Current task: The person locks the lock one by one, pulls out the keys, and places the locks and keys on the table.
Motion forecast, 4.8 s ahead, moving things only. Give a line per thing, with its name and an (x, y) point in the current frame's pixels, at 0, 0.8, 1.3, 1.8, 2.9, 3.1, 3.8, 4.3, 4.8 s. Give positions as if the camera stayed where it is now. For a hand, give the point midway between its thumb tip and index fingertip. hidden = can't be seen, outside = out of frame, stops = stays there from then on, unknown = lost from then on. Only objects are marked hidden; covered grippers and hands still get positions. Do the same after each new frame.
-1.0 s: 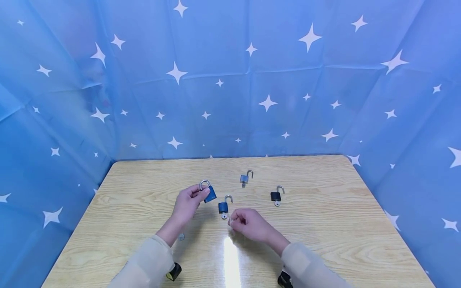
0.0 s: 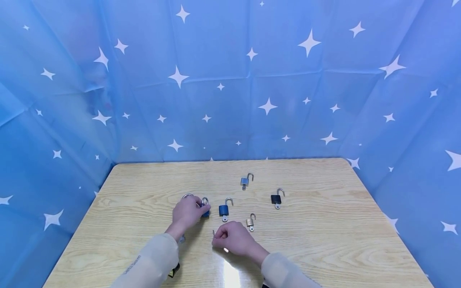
smaller blue padlock: (223, 210) (223, 210) (223, 210) (223, 210) (226, 209) (227, 210) (230, 215) stops
left hand: (211, 209) (210, 210) (212, 205) (217, 205) (231, 215) (232, 215) (237, 219) stops
right hand: (219, 244) (214, 241) (215, 239) (219, 237) (248, 227) (247, 227) (247, 207) (242, 209) (240, 208)

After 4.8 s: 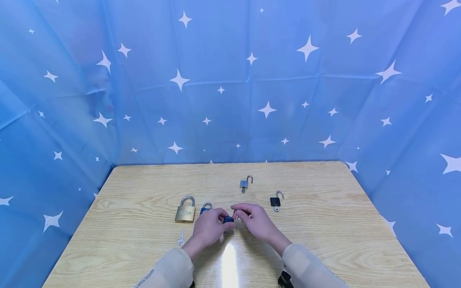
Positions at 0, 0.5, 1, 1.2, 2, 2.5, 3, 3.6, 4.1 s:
smaller blue padlock: (229, 218) (233, 220) (233, 215) (233, 215) (232, 219) (231, 215) (226, 208) stops
left hand: (238, 223) (242, 224) (241, 220) (242, 219) (241, 222) (239, 220) (233, 213) stops
right hand: (240, 210) (239, 212) (236, 210) (235, 210) (238, 216) (240, 213) (234, 223) stops

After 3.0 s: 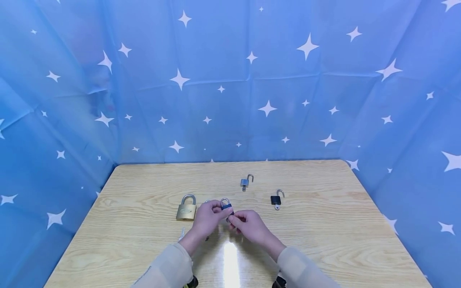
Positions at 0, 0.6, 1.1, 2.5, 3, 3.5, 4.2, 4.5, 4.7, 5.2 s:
smaller blue padlock: (226, 206) (226, 206) (226, 205) (227, 200) (221, 197) (222, 201) (224, 206) stops
left hand: (234, 212) (234, 210) (235, 210) (235, 203) (229, 200) (228, 205) (232, 211) stops

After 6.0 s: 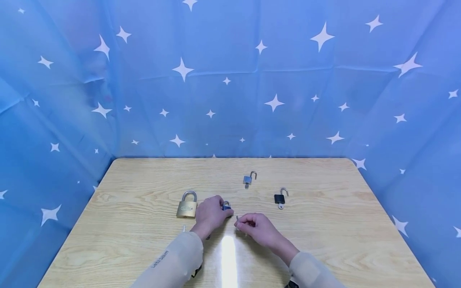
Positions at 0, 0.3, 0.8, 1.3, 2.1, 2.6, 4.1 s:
silver key of smaller blue padlock: (236, 222) (233, 221) (233, 222) (229, 229) (228, 232) (229, 234) hidden
left hand: (234, 210) (233, 208) (228, 198) (216, 193) (216, 197) (223, 202) (259, 223)
right hand: (242, 226) (239, 226) (238, 226) (236, 232) (237, 236) (248, 223) (281, 223)

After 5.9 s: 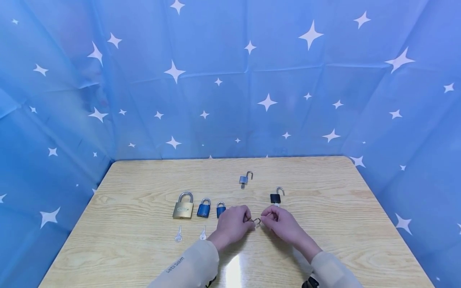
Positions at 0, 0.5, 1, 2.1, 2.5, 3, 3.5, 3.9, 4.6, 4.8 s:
small brass padlock: (255, 222) (249, 216) (250, 219) (247, 218) (241, 212) (238, 211) (238, 210) (239, 209) (238, 207) (234, 203)
left hand: (258, 223) (255, 219) (255, 222) (255, 220) (251, 213) (248, 212) (247, 211) (248, 211) (248, 208) (244, 205)
right hand: (268, 218) (261, 215) (257, 217) (253, 214) (249, 225) (245, 221) (246, 221) (248, 221) (250, 225) (251, 226)

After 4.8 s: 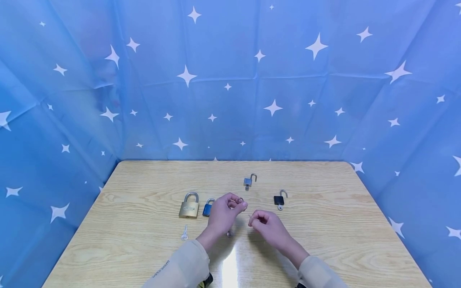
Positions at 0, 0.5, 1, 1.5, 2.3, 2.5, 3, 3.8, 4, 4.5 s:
small brass padlock: (241, 202) (240, 204) (242, 206) (242, 207) (240, 208) (240, 210) (241, 211) stops
small key of brass padlock: (251, 219) (247, 221) (248, 220) (249, 219) (250, 219) (250, 219) (250, 221) (242, 227) stops
left hand: (250, 205) (250, 206) (251, 208) (250, 210) (249, 211) (249, 214) (249, 214) (247, 212) (245, 209) (237, 205)
right hand: (257, 225) (253, 224) (255, 224) (257, 225) (259, 225) (259, 226) (258, 227) (250, 232) (249, 232) (251, 227)

